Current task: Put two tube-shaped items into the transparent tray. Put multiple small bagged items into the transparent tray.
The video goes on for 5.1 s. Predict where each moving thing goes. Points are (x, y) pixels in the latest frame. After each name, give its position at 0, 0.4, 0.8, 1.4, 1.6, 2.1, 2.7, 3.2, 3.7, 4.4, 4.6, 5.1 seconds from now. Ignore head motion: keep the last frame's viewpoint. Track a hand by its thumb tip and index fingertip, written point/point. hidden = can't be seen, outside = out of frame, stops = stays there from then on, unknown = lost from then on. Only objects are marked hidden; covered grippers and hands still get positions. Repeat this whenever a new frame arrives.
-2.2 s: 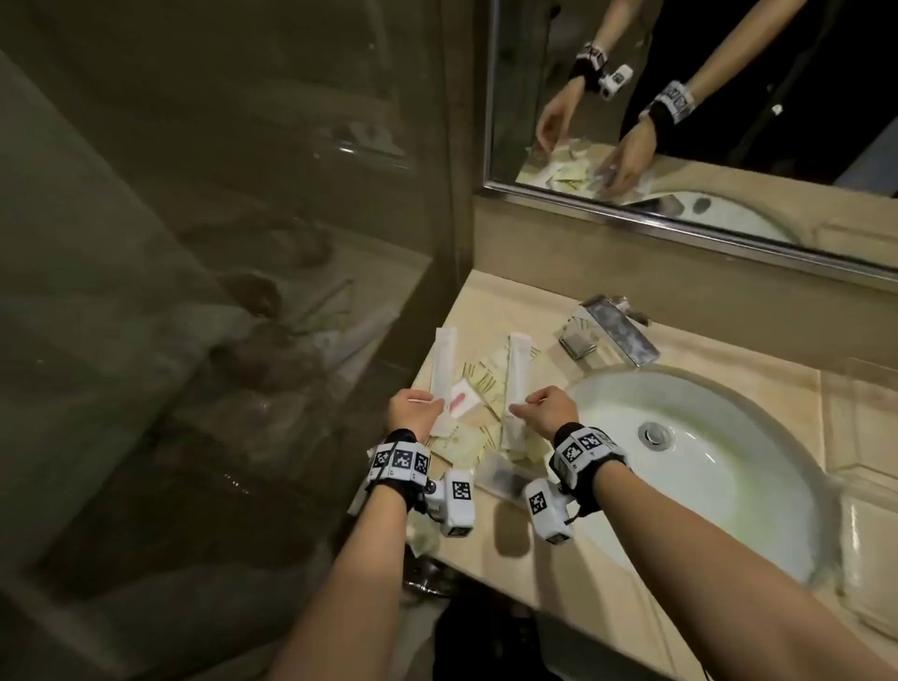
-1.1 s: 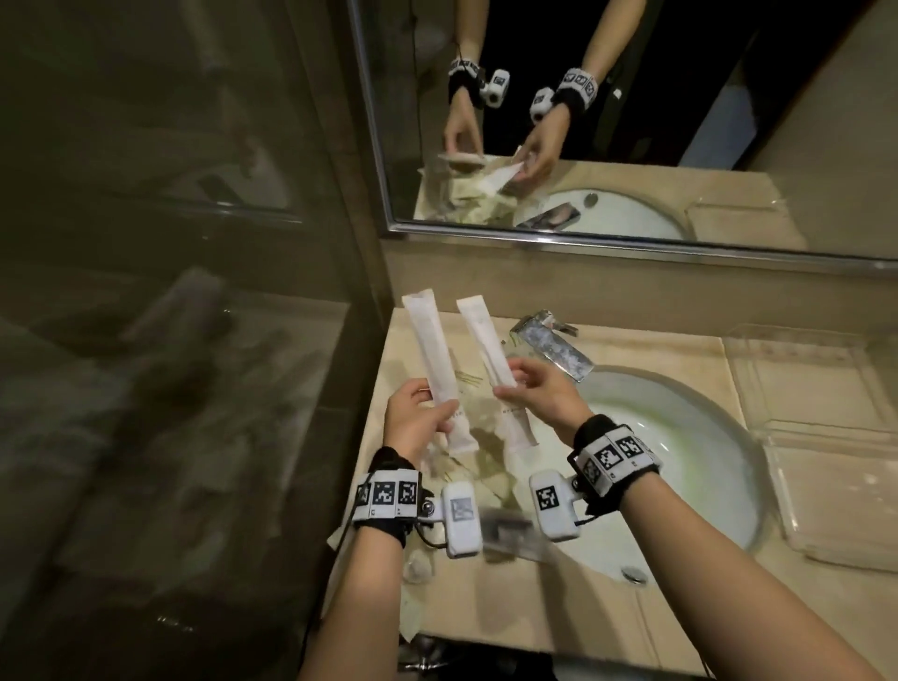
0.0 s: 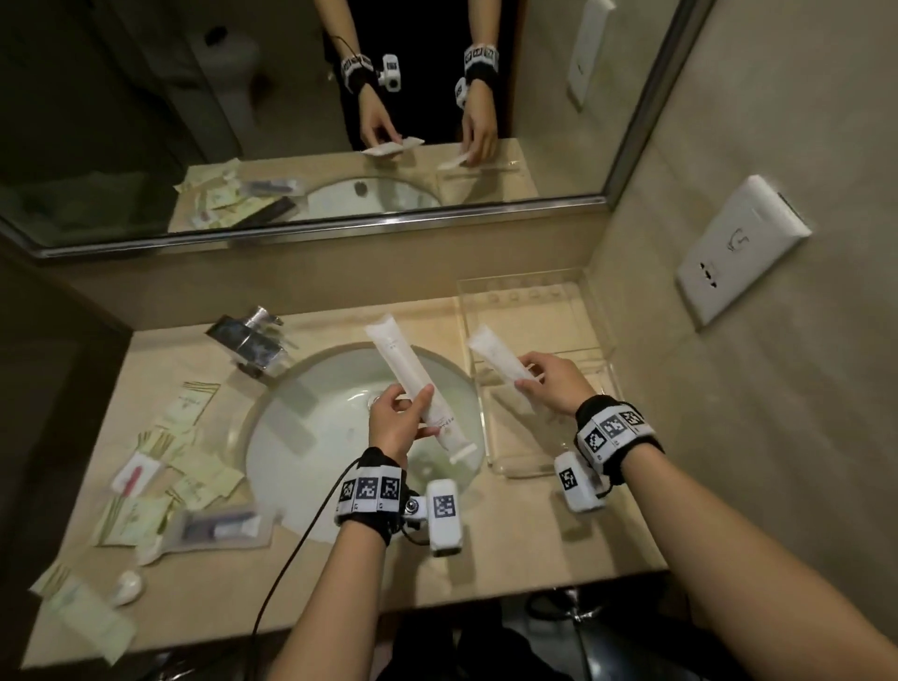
long white tube-shaped packet: (420, 389) (419, 414) (431, 416) (520, 411) (534, 439) (543, 445) stops
long white tube-shaped packet: (519, 375) (546, 440) (556, 445) (564, 454) (564, 454) (564, 454) (564, 454) (564, 454) (564, 454) hidden hidden hidden
left hand: (430, 390)/(424, 393) (427, 410)/(423, 411) (438, 411)/(434, 409) (495, 417)/(477, 417) (498, 430)/(487, 413) (497, 439)/(510, 426) (503, 439)/(518, 434) (497, 435)/(494, 427) (323, 482)/(324, 478) (92, 595)/(92, 593) (89, 586)/(82, 585) (90, 598)/(28, 613)
right hand: (519, 381)/(517, 370) (552, 438)/(541, 431) (549, 446)/(538, 436) (564, 412)/(558, 406) (575, 432)/(566, 428) (586, 438)/(577, 425) (604, 435)/(588, 429) (584, 404)/(582, 395) (403, 408)/(407, 400) (173, 495)/(182, 486) (181, 492)/(189, 479) (195, 490)/(207, 457)

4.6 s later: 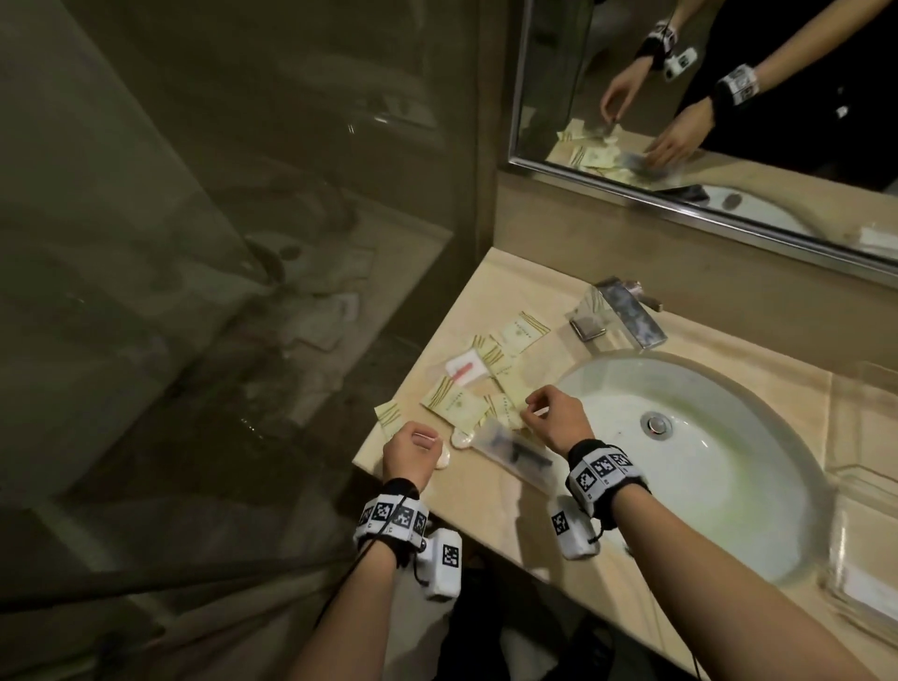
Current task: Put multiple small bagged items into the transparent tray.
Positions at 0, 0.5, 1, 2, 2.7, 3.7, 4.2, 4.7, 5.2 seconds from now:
long pale yellow striped packet: (394, 428) (402, 446) (412, 424) (767, 468) (790, 499) (879, 520) (870, 535) (860, 532) (871, 532)
long pale yellow striped packet: (505, 376) (508, 378) (516, 377) outside outside outside hidden hidden hidden
left hand: (440, 443)/(436, 440) (418, 447)/(377, 429) (418, 413)/(406, 405) (821, 461)/(800, 440) (853, 492)/(835, 482) outside outside outside outside
right hand: (522, 413)/(529, 405) (514, 413)/(530, 390) (525, 399)/(535, 393) outside outside outside outside outside outside

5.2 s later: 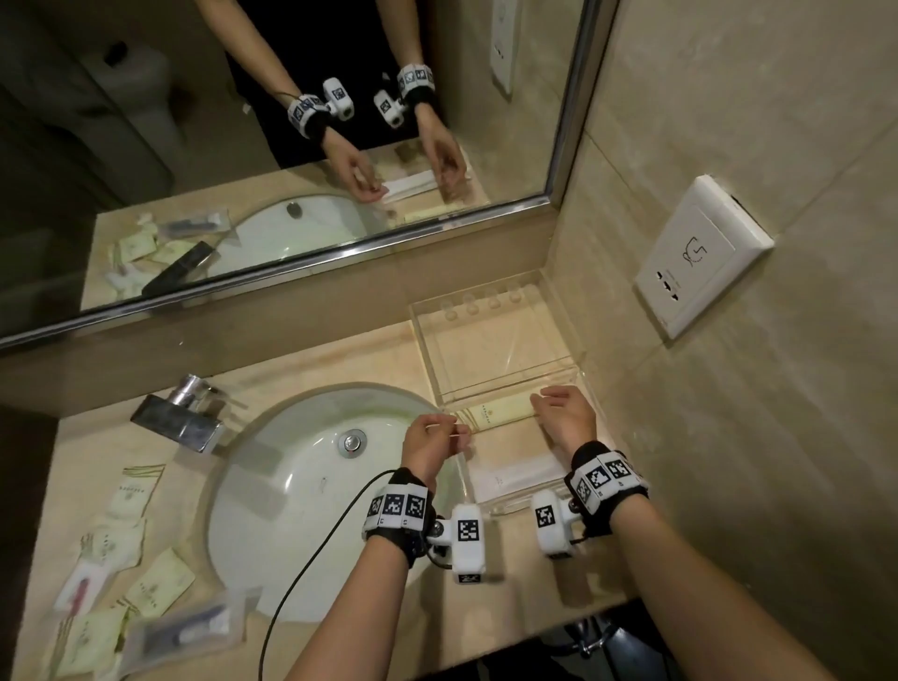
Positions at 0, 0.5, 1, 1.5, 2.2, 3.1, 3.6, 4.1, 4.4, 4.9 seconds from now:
pale yellow striped flat sachet: (90, 640) (90, 640) (90, 640) (90, 640) (51, 653) (320, 454) (398, 455) (397, 450) (406, 438) (448, 418)
pale yellow striped flat sachet: (157, 584) (157, 584) (157, 584) (142, 597) (145, 578) (430, 440) (506, 443) (497, 446) stops
left hand: (450, 423)/(451, 422) (278, 521)/(282, 515) outside outside (27, 677)/outside (308, 473)/(299, 460) (392, 466)/(387, 458) (388, 458)/(381, 455) (392, 445)/(385, 438) (431, 439)/(431, 426)
right hand: (531, 396)/(541, 394) (348, 437)/(354, 432) (183, 577)/(193, 568) (144, 597)/(128, 574) (143, 587)/(142, 562) (432, 439)/(448, 425) (512, 435)/(531, 418) (506, 440)/(523, 430) (507, 439)/(523, 432) (507, 397)/(505, 405)

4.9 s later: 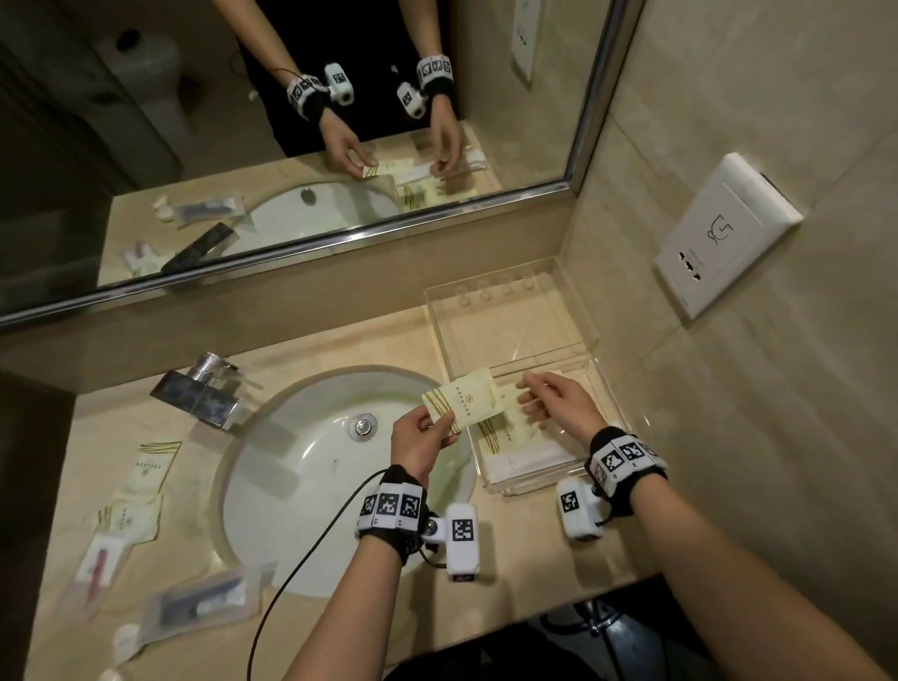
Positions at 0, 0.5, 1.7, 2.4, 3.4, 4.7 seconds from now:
pale yellow striped flat sachet: (463, 400) (510, 420) (507, 427) stops
left hand: (448, 418)/(448, 406) (469, 428)/(481, 423) (485, 444)/(496, 426) (275, 528)/(281, 520) (80, 630)/(59, 621) (130, 523)/(110, 512)
right hand: (523, 379)/(520, 388) (531, 417)/(541, 413) (530, 431)/(538, 418) (352, 445)/(355, 443) (132, 551)/(143, 535) (148, 490)/(174, 452)

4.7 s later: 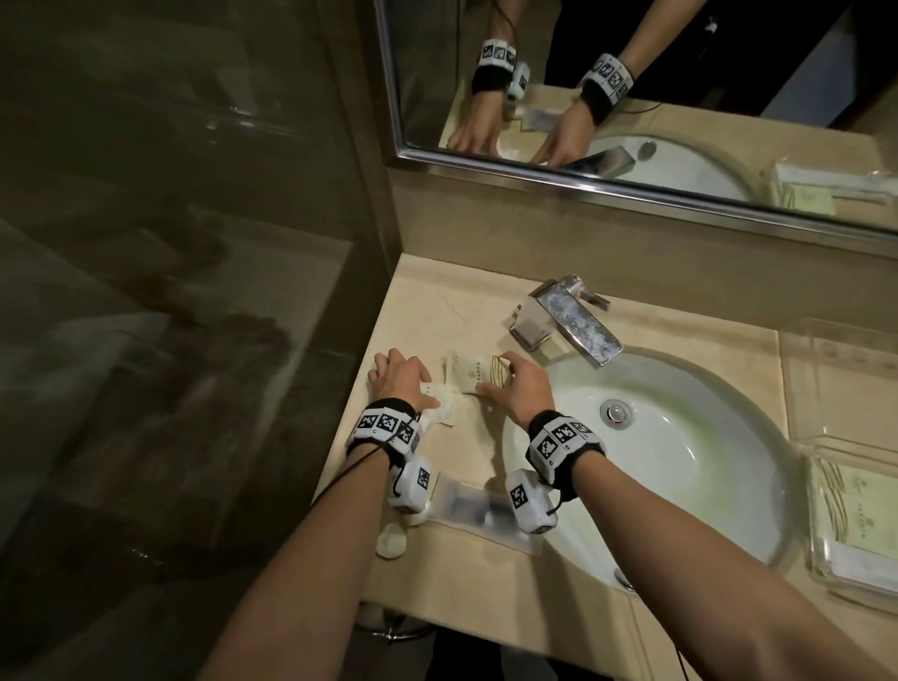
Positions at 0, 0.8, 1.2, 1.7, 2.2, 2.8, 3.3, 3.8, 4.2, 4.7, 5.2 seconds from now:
small cream striped sachet: (478, 372) (608, 328) outside outside (894, 501) outside outside outside outside hidden hidden
small cream striped sachet: (436, 402) (510, 320) (739, 373) (829, 458) (809, 474) (829, 472) outside (846, 477) (858, 470) (844, 481) (841, 482)
left hand: (438, 402)/(426, 382) (517, 315)/(496, 304) (767, 378)/(730, 350) (862, 470)/(829, 450) (848, 489)/(815, 469) (856, 483)/(830, 472) outside (893, 518)/(890, 507) (878, 502)/(886, 495) (861, 519)/(867, 501) (875, 511)/(883, 502)
right hand: (477, 384)/(498, 357) (585, 351)/(612, 304) outside/(890, 402) outside outside outside outside outside outside outside outside

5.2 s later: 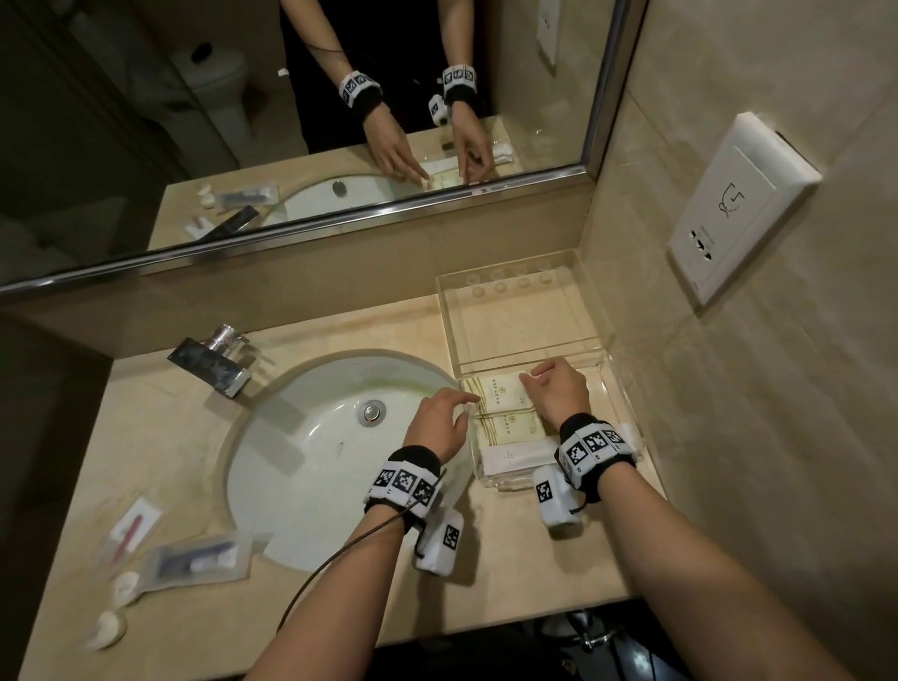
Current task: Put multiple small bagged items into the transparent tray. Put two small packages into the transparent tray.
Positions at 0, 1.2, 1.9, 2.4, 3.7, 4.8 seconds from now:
small clear packet with white pad and red stick: (130, 532) (130, 532) (132, 527) (120, 478) (469, 389) (471, 396)
frosted razor kit package: (196, 562) (196, 562) (199, 553) (240, 479) (504, 370) (552, 405)
left hand: (467, 411)/(481, 400) (94, 593)/(79, 579) (113, 541)/(102, 547) (92, 490)/(84, 498) (487, 390)/(477, 385) (461, 386)/(458, 388)
right hand: (521, 375)/(534, 376) (137, 538)/(149, 515) (163, 574)/(165, 547) (174, 491)/(203, 467) (512, 359)/(516, 350) (560, 402)/(548, 400)

